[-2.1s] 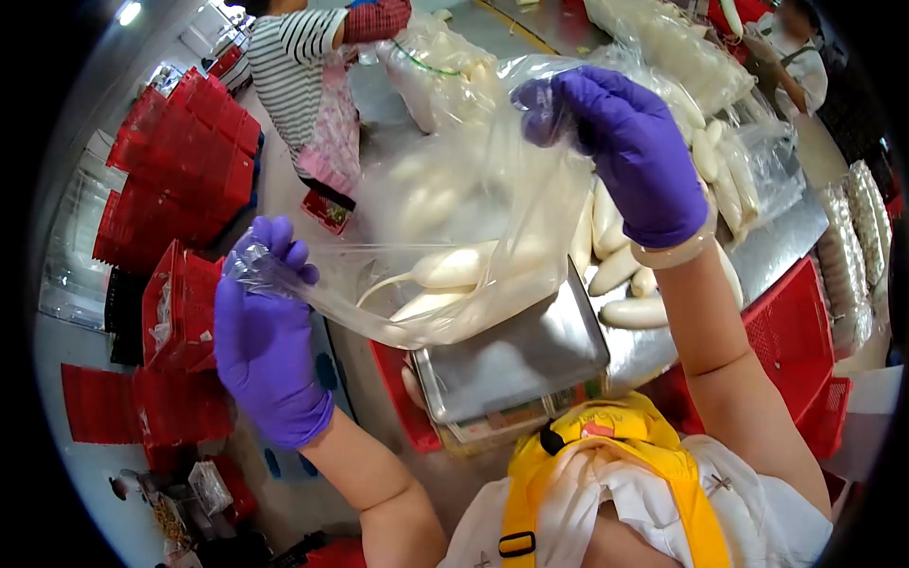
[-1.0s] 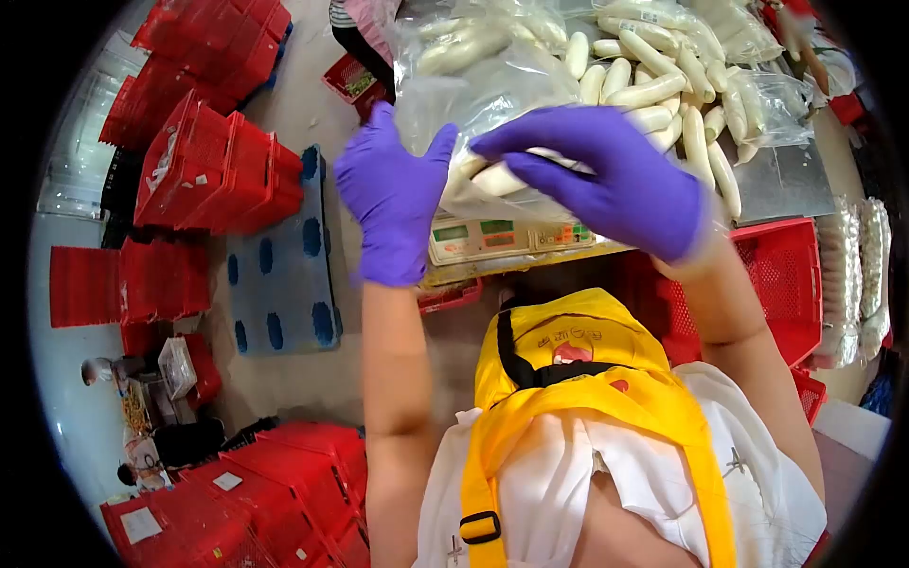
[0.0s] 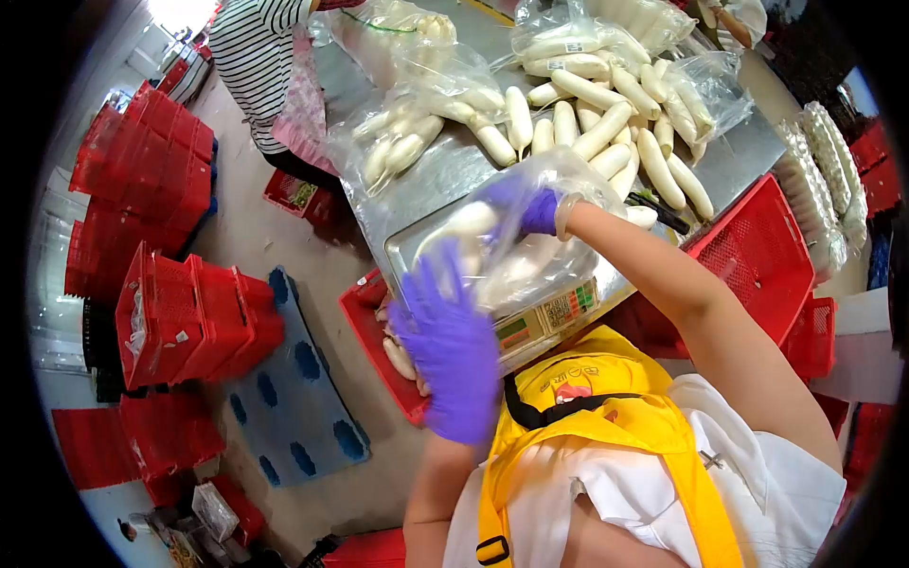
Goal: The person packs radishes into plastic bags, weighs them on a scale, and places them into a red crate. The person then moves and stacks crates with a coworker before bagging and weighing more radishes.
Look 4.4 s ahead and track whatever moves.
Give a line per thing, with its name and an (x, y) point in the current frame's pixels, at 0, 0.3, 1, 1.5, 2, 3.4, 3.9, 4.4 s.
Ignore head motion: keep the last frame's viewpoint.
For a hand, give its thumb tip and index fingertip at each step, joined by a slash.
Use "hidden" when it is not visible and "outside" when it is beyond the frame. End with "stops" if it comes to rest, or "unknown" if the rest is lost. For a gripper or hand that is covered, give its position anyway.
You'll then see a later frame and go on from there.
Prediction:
clear plastic bag of radishes: (518, 248) (496, 263) (487, 228) (492, 236) (459, 275) (511, 205) (509, 200) (475, 237)
white radish: hidden hidden hidden (483, 232) (514, 144) (612, 87) stops
white radish: (518, 118) (518, 118) (518, 118) (518, 118) (518, 118) (521, 107) (567, 7) (469, 256)
left hand: (469, 316)/(436, 270) (405, 311)/(402, 296) (408, 310)/(387, 268) (453, 274)/(434, 281) (369, 291)/(366, 292) (466, 215)/(440, 208) (385, 181)/(387, 165) (286, 330)/(322, 255)
right hand: (492, 242)/(479, 212) (512, 274)/(490, 251) (471, 261)/(450, 252) (456, 258)/(447, 248) (501, 173)/(480, 133) (516, 102)/(528, 109) (590, 0)/outside (496, 246)/(459, 235)

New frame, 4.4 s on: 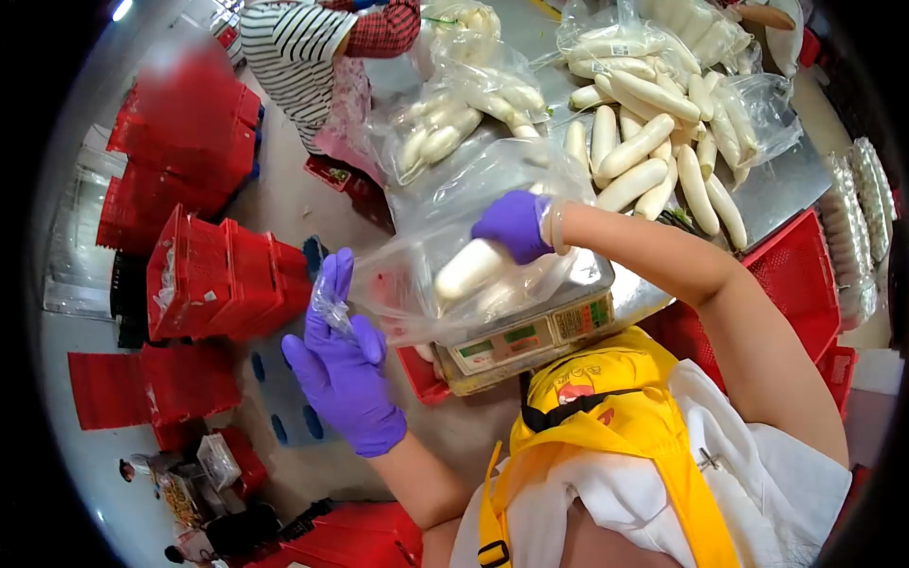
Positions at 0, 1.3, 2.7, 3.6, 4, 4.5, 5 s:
clear plastic bag of radishes: (483, 248) (524, 302) (585, 308) (570, 318) (538, 268) (542, 253) (532, 253)
left hand: (283, 331)/(327, 261) (420, 366)/(410, 357) (568, 272)/(558, 202) (558, 295)/(556, 237) (489, 240)/(481, 229) (475, 263)/(482, 254) (414, 250)/(431, 229)
right hand: (508, 257)/(472, 241) (656, 222)/(669, 195) (557, 220)/(543, 222) (550, 277)/(516, 246) (530, 262)/(518, 247) (576, 277)/(588, 264) (573, 292)/(587, 283)

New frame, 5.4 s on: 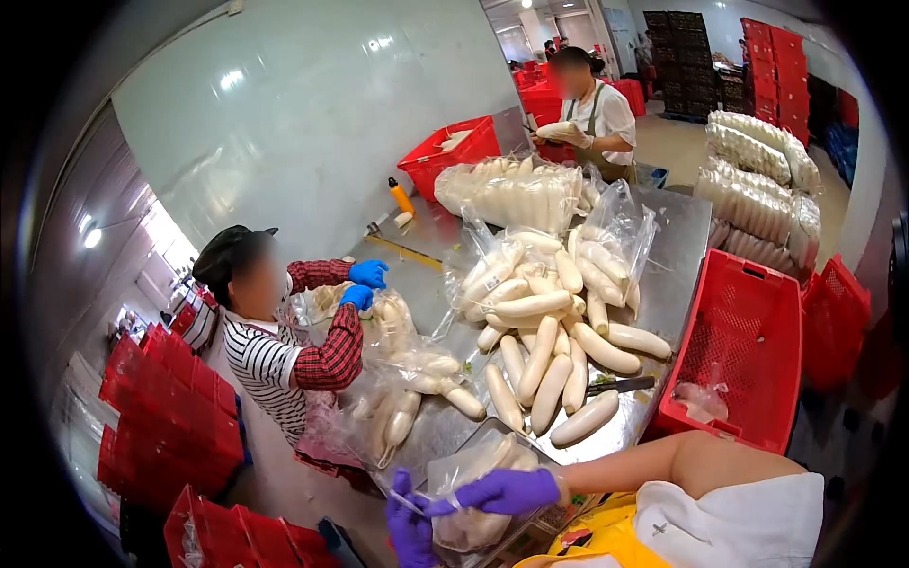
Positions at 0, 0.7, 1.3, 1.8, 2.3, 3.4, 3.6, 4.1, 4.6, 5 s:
clear plastic bag of radishes: (476, 504) (481, 496) (621, 478) (750, 327) (708, 364) hidden hidden (704, 372) stops
clear plastic bag of radishes: (612, 256) (612, 256) (612, 256) (612, 256) hidden (602, 270) (603, 269) (595, 248) (495, 438) (458, 489)
left hand: (417, 502)/(404, 479) (418, 494)/(410, 479) (619, 389)/(637, 340) (653, 362)/(640, 335) (608, 397)/(589, 383) (534, 433)/(527, 426) (520, 435)/(516, 431) (506, 417)/(489, 397) (452, 405)/(430, 399) (394, 550)/(385, 548)
right hand: (479, 511)/(457, 506) (499, 550)/(505, 537) (535, 457)/(534, 441) (741, 328)/(735, 324) (714, 366)/(711, 367) (590, 229)/(617, 226) (590, 236)/(600, 235) (574, 218)/(579, 223) (460, 416)/(458, 417) (472, 417)/(454, 408)

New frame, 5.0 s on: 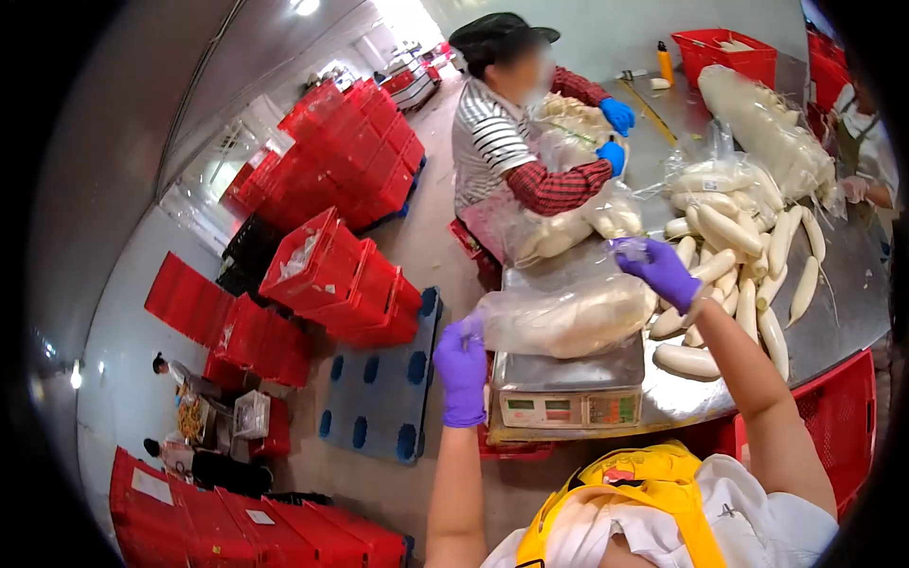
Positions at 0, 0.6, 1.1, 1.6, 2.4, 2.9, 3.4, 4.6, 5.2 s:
clear plastic bag of radishes: (565, 315) (563, 334) (568, 345) (548, 356) (592, 338) (637, 329) (636, 317) (548, 352) (546, 348)
white radish: hidden hidden (612, 315) (620, 308) (792, 348) (802, 298) (795, 279) stops
white radish: (692, 310) (692, 310) (692, 310) (692, 310) (692, 310) (692, 310) (692, 310) (551, 308) hidden
left hand: (476, 323)/(471, 318) (474, 327)/(493, 327) (489, 373)/(488, 340) (490, 361)/(480, 331) (471, 352)/(449, 327) (527, 338)/(536, 319) (535, 343)/(540, 324) (472, 325)/(489, 299) (474, 351)/(478, 340)
right hand: (624, 265)/(616, 248) (562, 347)/(544, 336) (561, 351)/(554, 333) (604, 350)/(599, 305) (806, 323)/(798, 316) (812, 284)/(816, 280) (735, 320)/(744, 299) (568, 348)/(558, 313) (597, 327)/(595, 312)

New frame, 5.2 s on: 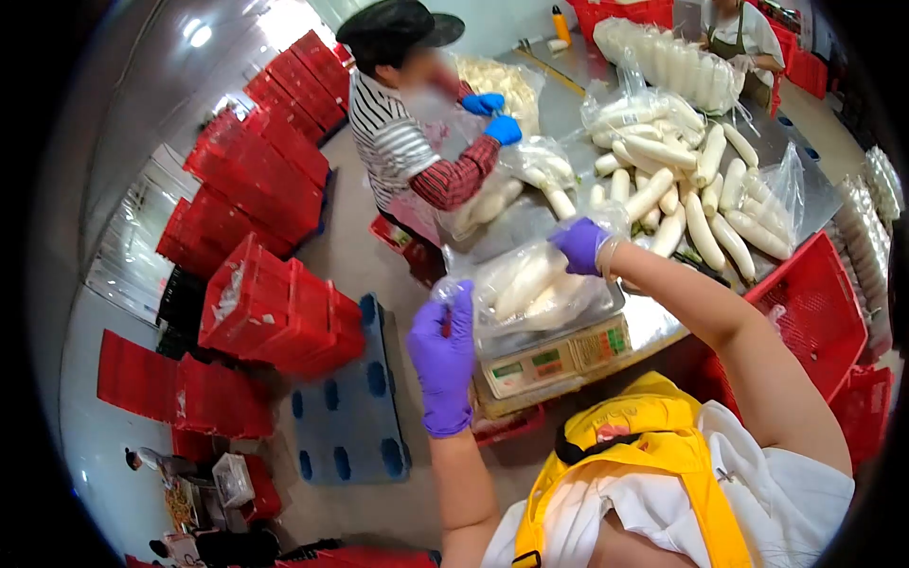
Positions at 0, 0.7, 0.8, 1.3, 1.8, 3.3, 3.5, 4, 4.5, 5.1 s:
clear plastic bag of radishes: (528, 287) (534, 304) (534, 304) (543, 280) (571, 286) (541, 292) (552, 285) (555, 288) (549, 291) (644, 284)
left hand: (462, 298)/(460, 288) (422, 349)/(401, 334) (430, 346)/(402, 333) (480, 285)/(483, 276) (553, 260)/(557, 211) (484, 271)/(481, 264) (502, 267)/(509, 260) (536, 237)/(540, 218) (494, 248)/(492, 225) (729, 190)/(725, 138)
right hand: (566, 261)/(559, 247) (675, 210)/(688, 176) (683, 210)/(687, 182) (630, 213)/(619, 214) (570, 212)/(554, 227) (589, 308)/(602, 300) (585, 286)/(593, 281) (545, 266)/(532, 242) (555, 289)/(557, 292) (659, 269)/(677, 225)

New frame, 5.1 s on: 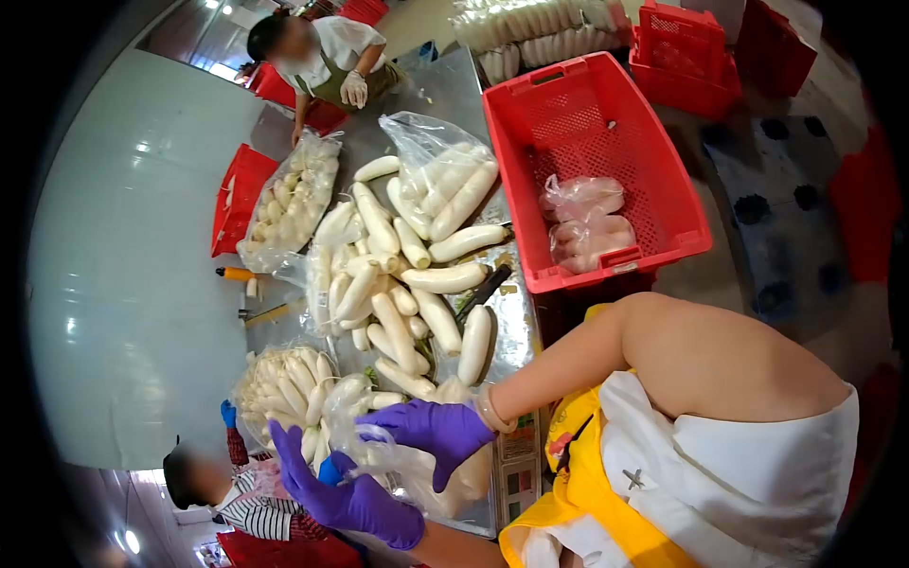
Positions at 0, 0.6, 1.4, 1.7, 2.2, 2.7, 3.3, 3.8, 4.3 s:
clear plastic bag of radishes: (440, 461) (581, 158) (575, 170) (575, 170) (575, 170) (575, 170) (575, 170) (575, 170) hidden
clear plastic bag of radishes: (445, 180) (445, 180) (445, 180) (439, 182) (356, 234) (419, 468) (418, 502) (424, 533) (435, 504)
left hand: (338, 447)/(287, 435) (466, 299)/(445, 267) (494, 344)/(489, 338) (491, 357)/(481, 348) (450, 442)/(440, 426) (374, 470)/(350, 474) (416, 546)/(390, 551) outside (388, 535)/(374, 556)
right hand: (419, 477)/(383, 443) (544, 143)/(519, 127) (477, 120)/(476, 95) (390, 156)/(399, 140) (302, 226)/(304, 230) (338, 477)/(338, 470) (366, 457)/(350, 446) (363, 437)/(347, 435) (392, 491)/(390, 495)

